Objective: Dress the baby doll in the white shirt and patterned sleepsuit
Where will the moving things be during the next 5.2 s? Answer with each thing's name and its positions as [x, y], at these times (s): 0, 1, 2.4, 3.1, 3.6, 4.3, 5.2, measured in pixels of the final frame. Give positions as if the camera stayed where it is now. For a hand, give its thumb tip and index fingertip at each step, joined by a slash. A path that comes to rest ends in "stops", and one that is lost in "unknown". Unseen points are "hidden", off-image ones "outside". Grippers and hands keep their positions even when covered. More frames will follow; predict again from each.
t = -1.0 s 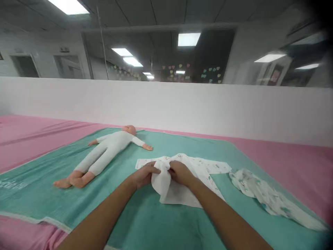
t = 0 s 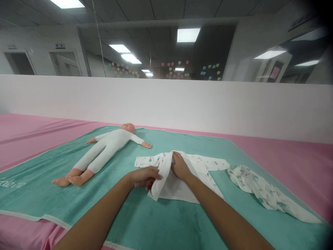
left hand: [162, 178]/[156, 181] [160, 182]/[155, 188] [160, 183]/[153, 188] [140, 157]/[137, 158] [139, 154]/[140, 153] [143, 153]/[143, 145] [152, 163]/[153, 158]
right hand: [172, 162]/[171, 153] [169, 162]/[166, 158] [172, 158]/[171, 157] [167, 164]/[163, 162] [167, 164]/[162, 162] [164, 169]/[160, 161] [164, 170]/[161, 161]

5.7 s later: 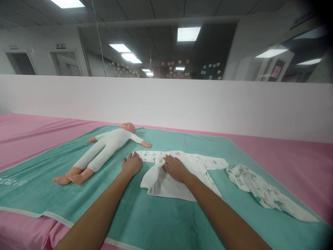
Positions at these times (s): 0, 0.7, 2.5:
baby doll with white cloth body: [113, 142] [113, 142] [101, 140]
white patterned baby shirt: [181, 174] [177, 174] [163, 163]
left hand: [140, 158]/[141, 156] [152, 158]/[154, 155] unknown
right hand: [165, 166]/[163, 159] [161, 164]/[162, 155] [119, 135]/[117, 136]

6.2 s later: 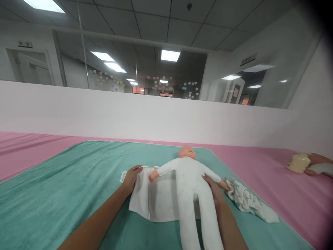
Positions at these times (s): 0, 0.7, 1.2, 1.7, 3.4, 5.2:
white patterned baby shirt: [168, 191] [157, 183] [158, 181] [161, 179] hidden [184, 193]
left hand: [144, 168]/[144, 169] [153, 164]/[154, 164] [157, 168]/[160, 171] [167, 187]/[172, 178] [194, 172]/[197, 171] [184, 175]/[185, 175]

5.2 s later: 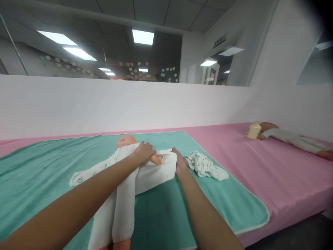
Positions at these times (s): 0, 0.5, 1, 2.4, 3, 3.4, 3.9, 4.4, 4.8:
white patterned baby shirt: [143, 174] [143, 174] [143, 174] [138, 167] [134, 167] [133, 161] [132, 163] [131, 164] [129, 169]
left hand: [148, 157]/[150, 156] [151, 156]/[154, 153] [160, 166]/[160, 159] [163, 160]/[163, 157] [161, 159]/[160, 159] [154, 150]/[156, 149] [132, 151]/[134, 153] [119, 161]/[128, 161] [115, 173]/[130, 165]
right hand: [172, 147]/[171, 153] [170, 148]/[170, 153] [168, 148]/[168, 153] [167, 152]/[166, 155] [161, 152]/[159, 155] [157, 154]/[153, 156] [150, 161]/[149, 162] [147, 166]/[143, 169] [152, 163]/[144, 162]

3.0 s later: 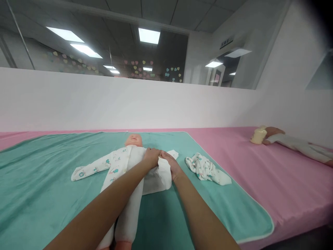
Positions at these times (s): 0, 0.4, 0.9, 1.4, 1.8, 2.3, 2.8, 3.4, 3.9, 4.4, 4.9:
white patterned baby shirt: [135, 165] [135, 160] [133, 162] [132, 163] [130, 168] [124, 166] [116, 165] [116, 164] [120, 164] [127, 166] [128, 165]
left hand: [162, 159]/[161, 159] [155, 150]/[158, 149] [133, 150]/[135, 152] [121, 159]/[129, 159] [116, 171]/[131, 164] [107, 183]/[118, 176] [104, 198]/[108, 183] [99, 190]/[103, 190] [109, 193]/[112, 196] [106, 170]/[110, 170] [108, 171]/[111, 165]
right hand: [163, 152]/[160, 155] [159, 155]/[155, 156] [152, 161]/[150, 162] [149, 166]/[144, 169] [154, 163]/[146, 161] [138, 172]/[142, 172] [129, 180]/[123, 173] [131, 187]/[119, 181] [129, 182]/[123, 172] [148, 161]/[148, 160] [145, 158]/[149, 150]

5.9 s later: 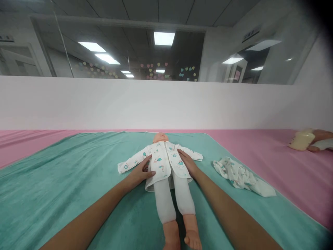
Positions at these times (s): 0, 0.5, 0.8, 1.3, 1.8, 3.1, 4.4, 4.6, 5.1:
left hand: [155, 171]/[152, 155] [153, 166]/[151, 166] [149, 166]/[148, 165] [144, 166]/[144, 162] [140, 163]/[139, 161] [159, 175]/[163, 164] [161, 177]/[165, 168] stops
right hand: [179, 152]/[175, 149] [180, 155]/[177, 152] [181, 158]/[178, 154] [182, 157]/[179, 155] [181, 157]/[179, 160] [168, 165]/[165, 155] [167, 167]/[169, 171] [168, 166]/[169, 171] unknown

